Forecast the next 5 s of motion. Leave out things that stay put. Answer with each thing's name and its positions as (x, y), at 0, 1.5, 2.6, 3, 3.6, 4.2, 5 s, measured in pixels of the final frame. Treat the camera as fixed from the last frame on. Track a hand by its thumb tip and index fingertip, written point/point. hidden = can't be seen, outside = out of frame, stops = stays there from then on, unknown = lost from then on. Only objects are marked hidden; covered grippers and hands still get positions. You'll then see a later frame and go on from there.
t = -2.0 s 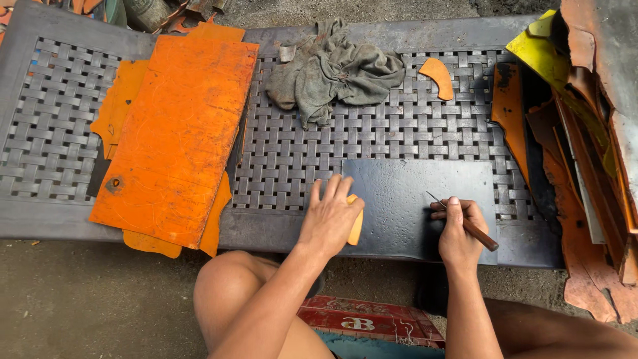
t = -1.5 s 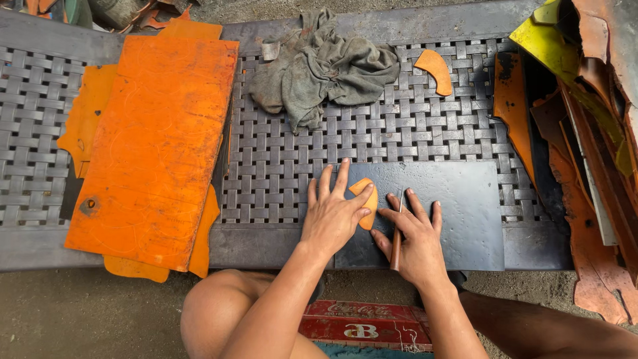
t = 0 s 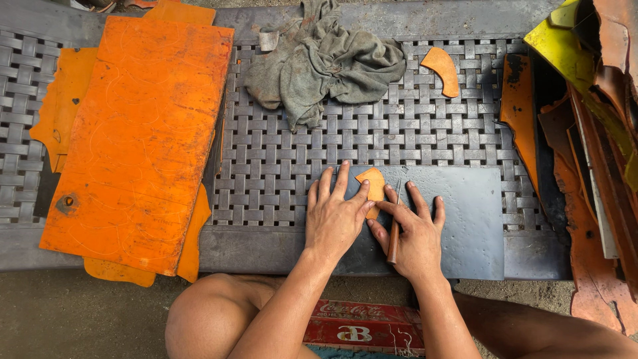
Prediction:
wooden-handled awl: (395, 225) (394, 226) (394, 227) (394, 227) (392, 233) (416, 150) (403, 262)
left hand: (372, 203)/(367, 187) (365, 204)/(366, 186) (364, 204)/(366, 185) (365, 204)/(366, 184) (361, 213)/(365, 192) stops
right hand: (367, 224)/(377, 203) (367, 224)/(377, 206) (368, 225)/(375, 210) (368, 224)/(376, 210) (369, 229)/(376, 214) (397, 136)/(392, 159) (386, 235)/(388, 251)

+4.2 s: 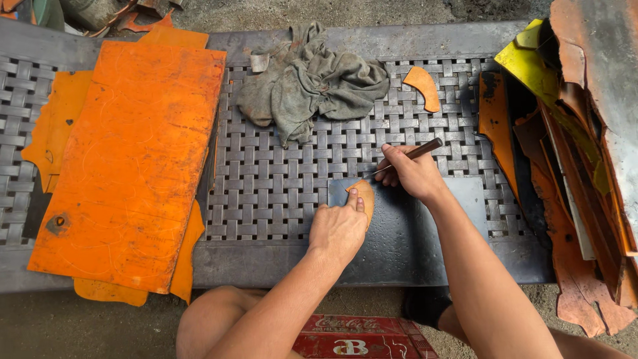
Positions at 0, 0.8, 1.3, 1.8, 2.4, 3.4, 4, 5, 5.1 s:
wooden-handled awl: (406, 158) (397, 266) (368, 281) (421, 273) (359, 163) (317, 189) (359, 140) (383, 119) (424, 117)
small curved orange template: (366, 198) (368, 201) hidden hidden (362, 209) (360, 212) (364, 200) (355, 200) (347, 201)
left hand: (350, 218)/(357, 198) (354, 220)/(358, 202) (368, 204)/(368, 207) (363, 211)/(364, 212) (374, 212)/(377, 209) (371, 206)/(370, 199) (371, 211)/(363, 210) (359, 222)/(355, 204) (368, 226)/(361, 209)
right hand: (387, 145)/(382, 167) (380, 240)/(382, 256) (355, 260)/(360, 250) (408, 250)/(408, 243) (334, 184)/(355, 190) (310, 193)/(320, 186) (339, 147)/(348, 160) (363, 132)/(373, 136) (389, 119)/(397, 134)

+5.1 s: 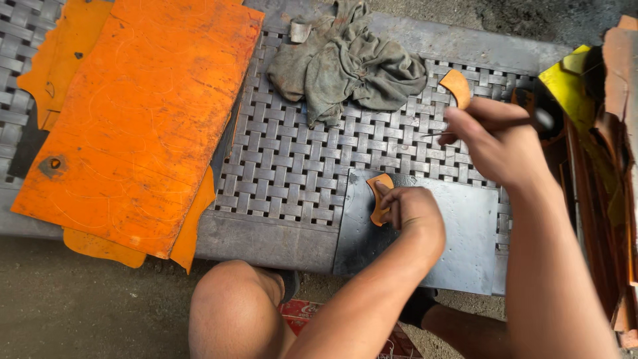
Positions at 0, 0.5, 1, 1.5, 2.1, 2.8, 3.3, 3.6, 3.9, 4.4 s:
wooden-handled awl: (488, 126) (463, 297) (455, 287) (439, 256) (433, 232) stops
small curved orange template: (380, 197) (390, 218) (383, 245) (401, 216) (419, 194) stops
dark gray rectangular sheet: (417, 229) (434, 243) (440, 234) (443, 231) (437, 220) stops
left hand: (398, 226)/(392, 208) (407, 252)/(374, 233) (361, 230)/(374, 224) (397, 237)/(401, 210) (411, 205)/(417, 186) (415, 211)/(418, 187) (415, 210)/(416, 188) (415, 211)/(416, 187) (415, 210)/(417, 187) (412, 205)/(416, 187)
right hand: (451, 122)/(452, 139) (451, 272)/(453, 269) (453, 265)/(445, 261) (416, 248)/(426, 236) (411, 221)/(423, 209) stops

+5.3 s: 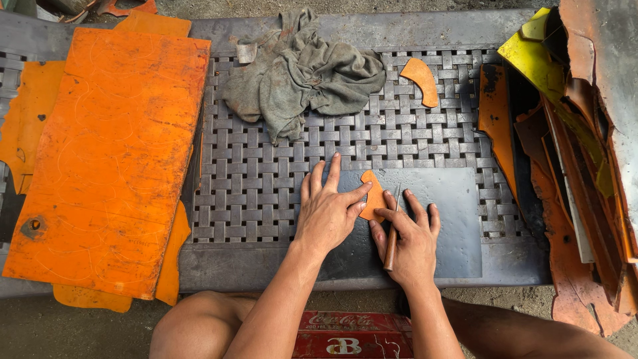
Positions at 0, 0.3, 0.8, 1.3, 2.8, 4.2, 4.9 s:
wooden-handled awl: (393, 229) (393, 230) (391, 231) (392, 234) (416, 183) (395, 260) (378, 164)
small curved orange template: (374, 195) (373, 196) (373, 196) (375, 192) (375, 196) (382, 222) (372, 206)
left hand: (363, 205)/(370, 189) (363, 205)/(370, 188) (364, 204)/(372, 185) (367, 213)/(371, 191) (352, 214)/(367, 189) (368, 210)/(370, 209) (391, 207)/(391, 207)
right hand: (371, 225)/(378, 212) (371, 225)/(378, 212) (371, 226)/(377, 214) (371, 228)/(379, 215) (392, 167)/(386, 182) (376, 232)/(376, 242) (343, 177)/(358, 186)

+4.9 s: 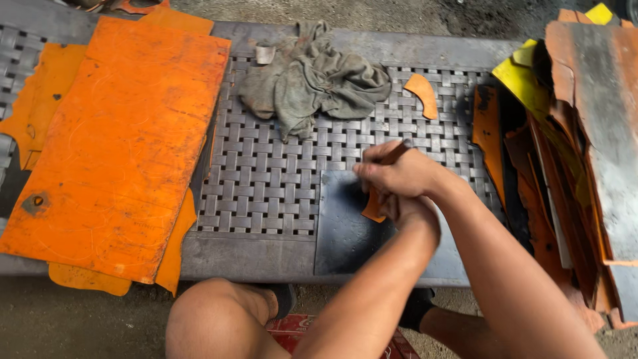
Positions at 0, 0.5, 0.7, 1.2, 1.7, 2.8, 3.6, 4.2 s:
wooden-handled awl: (389, 160) (367, 168) (367, 167) (355, 168) (373, 135) (469, 264) (462, 247) (419, 229)
small curved orange template: (374, 203) (371, 203) (371, 202) (373, 201) (372, 195) (352, 231) (357, 234) (402, 195)
left hand: (392, 205)/(392, 205) (388, 206)/(391, 211) (385, 205)/(390, 211) (379, 201)/(387, 210) (378, 200)/(377, 183) (346, 256)/(344, 236) (357, 258)/(352, 231) (394, 218)/(395, 192)
right hand: (356, 169)/(368, 179) (347, 185)/(367, 190) (345, 185)/(364, 191) (338, 174)/(347, 168) (352, 146)/(366, 155) (458, 248)/(471, 246) (448, 233)/(449, 229) (395, 227)/(403, 207)

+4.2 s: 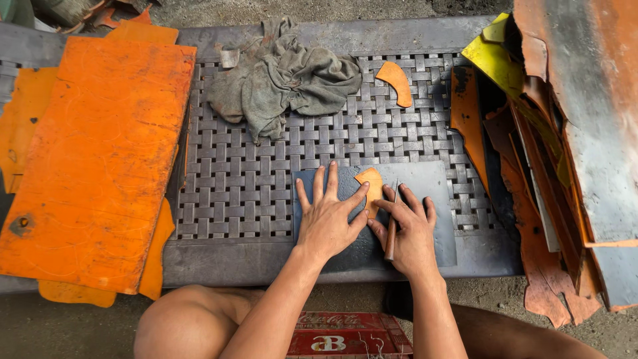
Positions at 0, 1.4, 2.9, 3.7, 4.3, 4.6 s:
left hand: (367, 214)/(368, 187) (367, 210)/(365, 184) (355, 200)/(364, 183) (356, 200)/(365, 183) (366, 200)/(364, 180) (359, 203)/(364, 185)

